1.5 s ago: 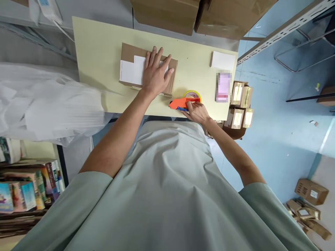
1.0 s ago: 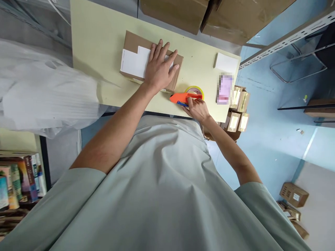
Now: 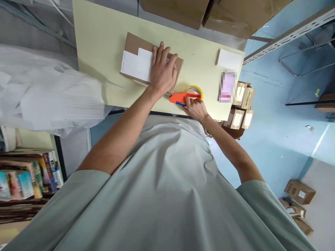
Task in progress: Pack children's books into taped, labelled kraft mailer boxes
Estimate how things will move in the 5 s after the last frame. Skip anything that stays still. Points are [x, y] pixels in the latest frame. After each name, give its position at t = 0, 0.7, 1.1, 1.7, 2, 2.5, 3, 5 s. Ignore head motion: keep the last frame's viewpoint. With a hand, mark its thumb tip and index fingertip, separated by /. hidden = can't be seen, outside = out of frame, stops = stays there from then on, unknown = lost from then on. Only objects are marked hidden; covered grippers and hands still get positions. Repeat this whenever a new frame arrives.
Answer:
kraft mailer box: [151, 65] [154, 65] [155, 66] [147, 66] [148, 69] [150, 76] [154, 76] [148, 76]
orange and blue tape dispenser: [186, 97] [186, 94] [193, 70] [181, 81] [168, 95] [197, 77] [192, 68] hidden
left hand: [179, 68]/[181, 57] [176, 82]/[178, 77] [177, 82]/[177, 77] [156, 46]/[153, 37] [168, 67]/[170, 61] [170, 79]/[172, 75] [167, 66]/[161, 56] [172, 94]/[172, 82]
right hand: [181, 106]/[186, 99] [188, 97]/[185, 95] [193, 76]/[190, 74] [184, 87]/[178, 82] [172, 100]/[166, 100] [199, 82]/[194, 80] [190, 74]/[190, 74] unknown

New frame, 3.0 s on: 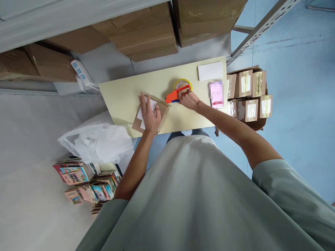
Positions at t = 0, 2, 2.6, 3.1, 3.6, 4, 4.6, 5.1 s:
kraft mailer box: [150, 115] [148, 114] [143, 117] [139, 117] [118, 140] [118, 140] [133, 125] [128, 121]
orange and blue tape dispenser: [178, 92] hidden hidden [169, 93] outside outside outside outside
left hand: [156, 105]/[152, 97] [169, 119]/[167, 109] [166, 118]/[166, 107] [165, 122]/[165, 108] [39, 51]/outside outside [127, 97]/[133, 98] [117, 99]/[127, 98]

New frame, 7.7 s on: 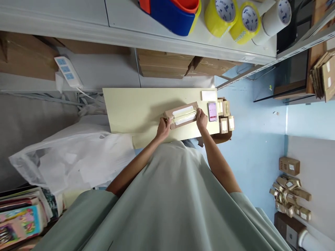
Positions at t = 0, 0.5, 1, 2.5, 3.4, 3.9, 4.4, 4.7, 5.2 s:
kraft mailer box: [183, 115] [183, 118] [182, 111] [174, 115] stops
white adhesive label: [208, 96] [208, 96] [208, 96] [208, 96] [210, 94] [220, 92] [218, 94] [217, 101] [232, 107]
left hand: [169, 117]/[167, 121] [169, 117]/[168, 124] [170, 126]/[167, 121] [196, 101]/[198, 101] [210, 94]/[209, 95] [212, 97]/[213, 93] [209, 99]/[212, 93] [209, 100]/[211, 95] [222, 110]/[221, 110]
right hand: [200, 108]/[195, 113] [197, 114]/[195, 114] [197, 120]/[194, 115] [212, 96]/[208, 97] [209, 98]/[211, 89] [229, 92]/[224, 94] [225, 95]/[221, 99] [221, 104]/[220, 107] [234, 111]/[232, 113]

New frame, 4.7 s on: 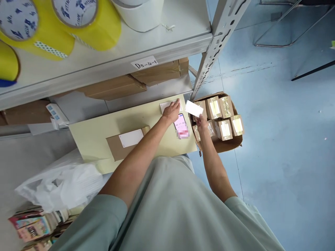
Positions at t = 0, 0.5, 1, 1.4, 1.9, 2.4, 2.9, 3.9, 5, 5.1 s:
white adhesive label: [194, 109] [199, 124] [147, 148] [91, 179] [48, 189] [20, 216] [22, 213] [38, 210] [44, 223] [45, 223]
left hand: [174, 114]/[181, 103] [180, 132]/[183, 130] [132, 167]/[139, 169] [80, 196]/[87, 193] [30, 209]/[42, 187] [3, 221]/[30, 209] [16, 236]/[29, 230] [27, 235]/[37, 231] [22, 242]/[40, 231] [28, 237]/[41, 230]
right hand: [199, 113]/[199, 116] [201, 130]/[200, 132] [159, 161]/[155, 162] [92, 207]/[98, 168] [44, 218]/[56, 182] outside/[57, 227] outside/[67, 227] [25, 216]/[83, 222] [28, 228]/[86, 224] [27, 230]/[85, 225]

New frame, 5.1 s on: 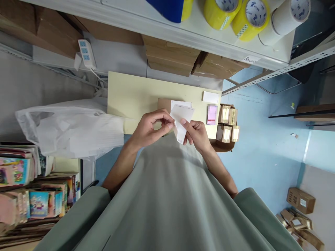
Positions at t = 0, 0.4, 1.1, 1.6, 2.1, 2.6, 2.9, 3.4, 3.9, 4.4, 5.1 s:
white adhesive label: [182, 122] [179, 130] [175, 121] [161, 106] [143, 109] [162, 109] [177, 115] [183, 115] [181, 117] [176, 120] [175, 114]
white label backing paper: hidden hidden [167, 119] [93, 103] [5, 67] hidden hidden hidden hidden hidden hidden
left hand: [176, 124]/[171, 128] [177, 126]/[173, 131] [162, 126]/[160, 128] [85, 113]/[82, 112] [3, 73]/outside [153, 109]/[145, 97] [180, 119]/[176, 116] [176, 110]/[171, 113] [172, 113]/[169, 117] [167, 117]/[164, 121] [166, 111]/[165, 113]
right hand: [182, 118]/[190, 139] [178, 121]/[180, 125] [183, 121]/[186, 126] [172, 109]/[175, 113] [153, 106]/[159, 112] [168, 105]/[171, 110] [184, 111]/[184, 114] [197, 117]/[196, 119] [191, 118]/[191, 123] [186, 119]/[187, 124] [185, 113]/[184, 118]

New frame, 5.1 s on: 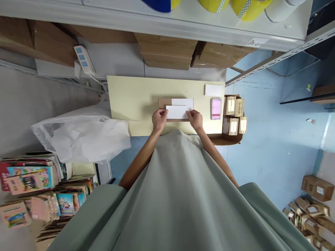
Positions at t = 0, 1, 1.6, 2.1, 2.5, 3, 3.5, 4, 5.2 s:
left hand: [167, 110]/[167, 112] [167, 110]/[167, 111] [167, 109]/[167, 111] [167, 110]/[167, 111] [167, 110]/[168, 112] [168, 111]/[166, 110] [168, 114]/[166, 109] [168, 117]/[164, 110] [170, 118]/[160, 112]
right hand: [187, 111]/[187, 115] [187, 111]/[188, 114] [188, 112]/[189, 113] [179, 113]/[180, 114] [174, 113]/[177, 114] [170, 107]/[175, 113] [168, 107]/[174, 112] [166, 114]/[174, 114] [185, 117]/[189, 117]

